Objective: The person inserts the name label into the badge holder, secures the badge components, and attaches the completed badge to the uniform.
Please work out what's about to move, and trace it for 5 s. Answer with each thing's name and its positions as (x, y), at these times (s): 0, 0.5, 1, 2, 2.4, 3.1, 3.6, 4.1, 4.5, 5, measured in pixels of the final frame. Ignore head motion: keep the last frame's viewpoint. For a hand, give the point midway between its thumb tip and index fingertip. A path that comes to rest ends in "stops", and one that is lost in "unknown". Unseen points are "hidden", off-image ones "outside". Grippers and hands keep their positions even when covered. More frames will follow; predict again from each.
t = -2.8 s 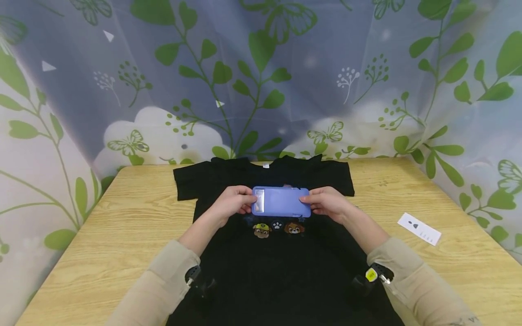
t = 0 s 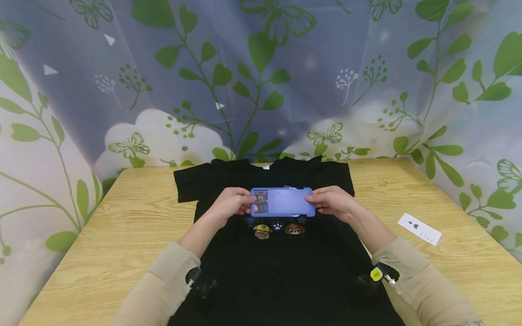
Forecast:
solid blue badge back plate: (291, 202) (294, 201) (301, 201) (324, 205) (332, 223) (336, 233) stops
right hand: (306, 197) (310, 197) (315, 196) (338, 202) (343, 216) (348, 227) (353, 219) (372, 206) (392, 204) (409, 209)

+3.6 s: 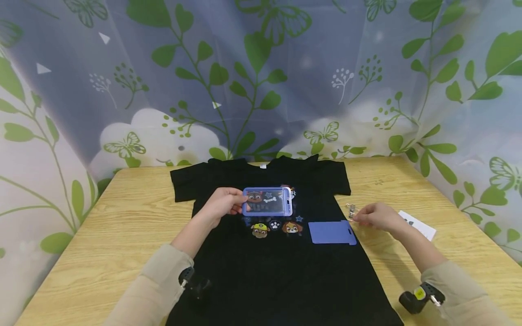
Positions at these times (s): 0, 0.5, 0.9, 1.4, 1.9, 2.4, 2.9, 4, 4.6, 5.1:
right hand: (350, 217) (368, 204) (387, 202) (404, 207) (409, 217) (409, 222) (410, 222) unknown

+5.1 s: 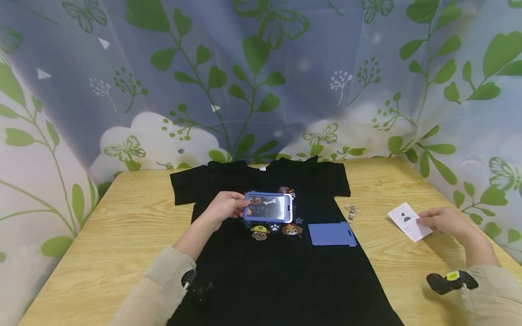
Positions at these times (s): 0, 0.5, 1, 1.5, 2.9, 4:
white printed name card: (409, 222) (398, 207) (380, 196) (354, 194) (317, 192) (311, 204)
right hand: (410, 216) (399, 205) (384, 197) (359, 194) (321, 193) (314, 192)

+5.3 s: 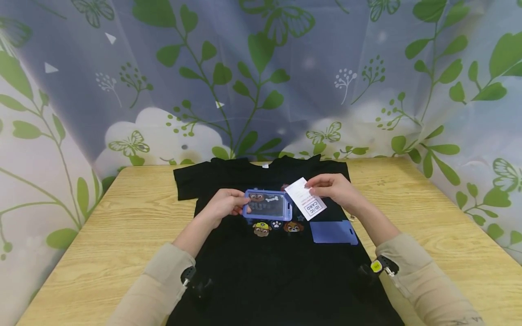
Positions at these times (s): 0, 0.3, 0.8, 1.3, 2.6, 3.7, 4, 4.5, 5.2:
white printed name card: (306, 198) (302, 202) (304, 206) (306, 208) (292, 211) (279, 209) (276, 207) (278, 206) (271, 205)
right hand: (306, 188) (302, 189) (302, 192) (301, 194) (290, 198) (281, 199) (283, 195) (294, 202) (289, 201)

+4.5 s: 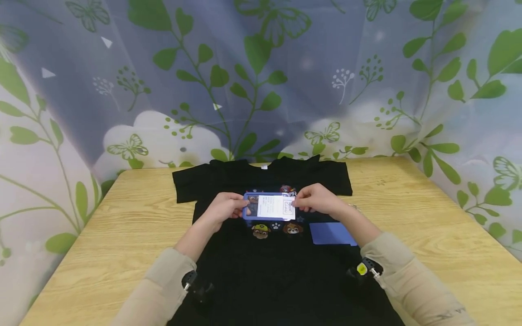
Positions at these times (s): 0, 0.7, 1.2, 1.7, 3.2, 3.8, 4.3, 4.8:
white printed name card: (277, 207) (269, 206) (267, 207) stops
right hand: (293, 203) (288, 202) (287, 203) (286, 201) (339, 211) (344, 209) (344, 213) (345, 216)

